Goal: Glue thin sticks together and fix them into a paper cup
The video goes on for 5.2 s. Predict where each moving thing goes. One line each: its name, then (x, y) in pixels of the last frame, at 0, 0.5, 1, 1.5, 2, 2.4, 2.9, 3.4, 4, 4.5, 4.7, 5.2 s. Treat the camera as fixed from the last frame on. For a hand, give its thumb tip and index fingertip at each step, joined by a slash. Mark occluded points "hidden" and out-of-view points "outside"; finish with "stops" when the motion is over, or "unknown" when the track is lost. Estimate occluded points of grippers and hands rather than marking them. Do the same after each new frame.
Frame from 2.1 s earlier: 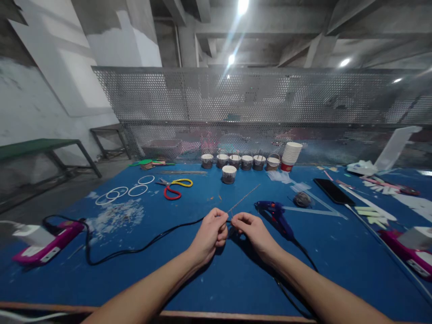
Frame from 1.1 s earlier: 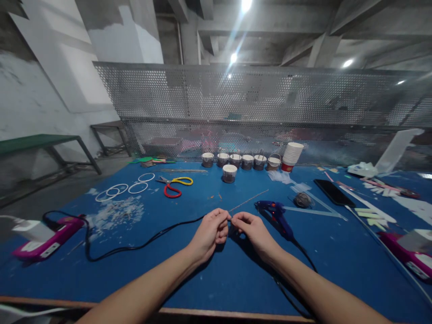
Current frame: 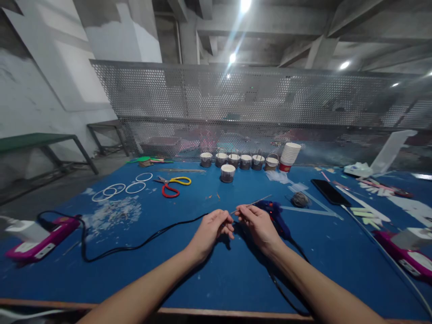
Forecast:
thin twine-wrapped stick: (242, 209) (242, 207) (238, 200) (235, 198) (236, 200) (238, 202) (239, 202) stops
blue hot glue gun: (272, 212) (272, 212) (272, 212) (271, 207) (264, 222) (267, 222) (264, 227) (267, 225) (267, 227) (268, 226) (266, 231) (267, 232)
right hand: (240, 207)/(236, 211) (243, 204)/(240, 207) (249, 206)/(244, 209) (269, 214)/(269, 212) (256, 226)/(260, 232) (257, 225)/(264, 234) (257, 229)/(262, 237) (258, 229)/(264, 238) (259, 229)/(265, 238) (259, 230)/(264, 238) (258, 232)/(264, 241) (259, 236)/(263, 243)

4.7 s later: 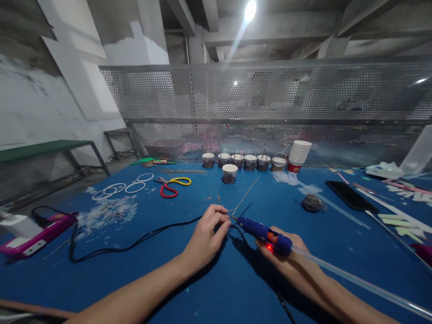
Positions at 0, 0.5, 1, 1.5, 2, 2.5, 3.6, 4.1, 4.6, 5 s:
thin twine-wrapped stick: (240, 203) (241, 202) (240, 201) (236, 197) (235, 195) (247, 198) (246, 205) stops
blue hot glue gun: (268, 237) (269, 238) (268, 239) (280, 221) (273, 211) (281, 216) stops
left hand: (229, 221)/(231, 229) (229, 222)/(230, 230) (229, 224)/(230, 230) (227, 219)/(228, 228) (228, 217)/(227, 228) (231, 224)/(232, 230) (224, 215)/(225, 225) (222, 214)/(221, 223) (230, 219)/(228, 224) (229, 222)/(224, 231)
right hand: (259, 238)/(266, 250) (259, 243)/(265, 253) (259, 243)/(265, 254) (268, 224)/(274, 240) (276, 219)/(277, 220) (236, 216)/(234, 213) (235, 218)/(239, 221) (239, 212)/(238, 208) (244, 208)/(244, 208) (242, 209)/(240, 209)

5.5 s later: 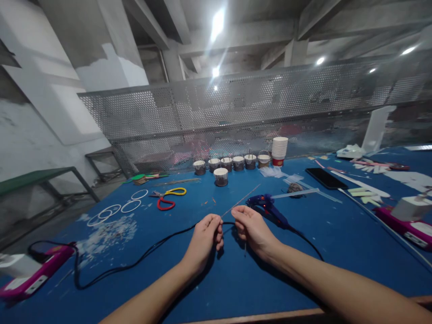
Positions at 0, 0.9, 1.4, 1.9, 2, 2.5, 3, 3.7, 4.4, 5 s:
left hand: (222, 215)/(222, 225) (231, 222)/(226, 229) (226, 217)/(227, 225) (230, 222)/(226, 231) (229, 220)/(226, 231) (231, 221)/(226, 229) (229, 219)/(230, 228) (231, 220)/(230, 227) stops

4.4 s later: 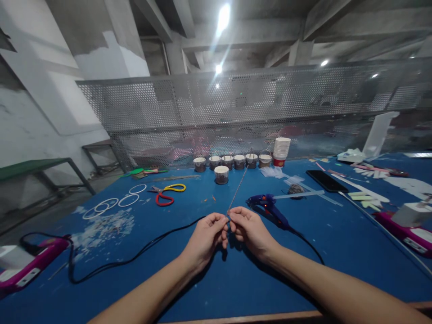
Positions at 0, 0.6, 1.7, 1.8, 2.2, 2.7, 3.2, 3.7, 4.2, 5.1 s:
thin twine-wrapped stick: (234, 198) (239, 200) (219, 202) (221, 202) (224, 198) (234, 192) (239, 202) (225, 216) (228, 235) (225, 231)
left hand: (230, 218)/(228, 226) (230, 221)/(228, 228) (233, 224)/(231, 227) (234, 226)/(235, 225) (233, 223)/(233, 225) (231, 218)/(230, 221) (222, 214)/(223, 218) (218, 213)/(219, 220) (220, 213)/(218, 213) (223, 213)/(225, 217)
right hand: (229, 213)/(230, 216) (228, 215)/(231, 219) (226, 216)/(229, 221) (227, 215)/(229, 221) (227, 215)/(229, 220) (229, 213)/(232, 220) (224, 220)/(229, 225) (233, 220)/(227, 220) (219, 224)/(224, 226) (220, 223)/(222, 226)

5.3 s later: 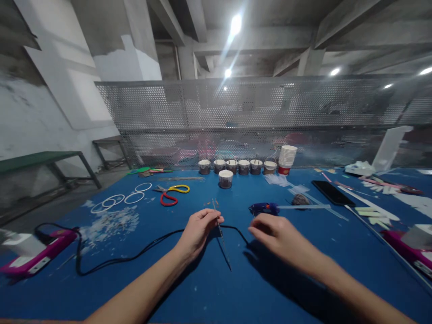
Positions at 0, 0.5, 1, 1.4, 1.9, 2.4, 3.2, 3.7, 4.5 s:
thin twine-wrapped stick: (219, 229) (218, 238) (217, 234) (216, 220) (221, 216) stops
blue hot glue gun: (266, 210) (269, 208) (273, 191) (257, 218) (253, 226) (252, 228) (254, 228) (252, 232) (257, 225)
left hand: (221, 212)/(220, 215) (225, 216)/(225, 221) (226, 217)/(226, 223) (223, 213)/(221, 222) (223, 217)/(223, 225) stops
right hand: (250, 228)/(251, 235) (270, 210)/(277, 215) (277, 197)/(279, 203) (257, 230)/(253, 222) (249, 232)/(248, 234) (250, 237)/(247, 238) (253, 236)/(248, 235) (252, 240)/(249, 242) (254, 233)/(251, 233)

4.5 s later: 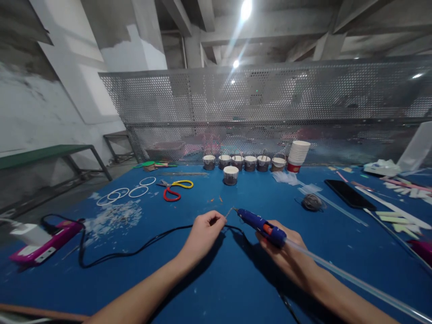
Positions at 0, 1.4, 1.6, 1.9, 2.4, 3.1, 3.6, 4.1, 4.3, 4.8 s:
thin twine-wrapped stick: (226, 216) (227, 217) (227, 215) (226, 214) (226, 214) (217, 243) (218, 244) (218, 240) stops
blue hot glue gun: (265, 229) (265, 227) (264, 230) (270, 221) (271, 217) (272, 212) stops
left hand: (227, 218)/(225, 228) (226, 219)/(225, 229) (226, 218)/(224, 229) (226, 217)/(224, 227) (228, 218)/(226, 225) (233, 223)/(234, 227) (232, 225)/(235, 227) (233, 221)/(234, 227) (234, 223)/(232, 229) (236, 225)/(227, 227)
right hand: (260, 236)/(257, 236) (260, 233)/(259, 235) (259, 237)/(257, 239) (263, 225)/(263, 230) unknown

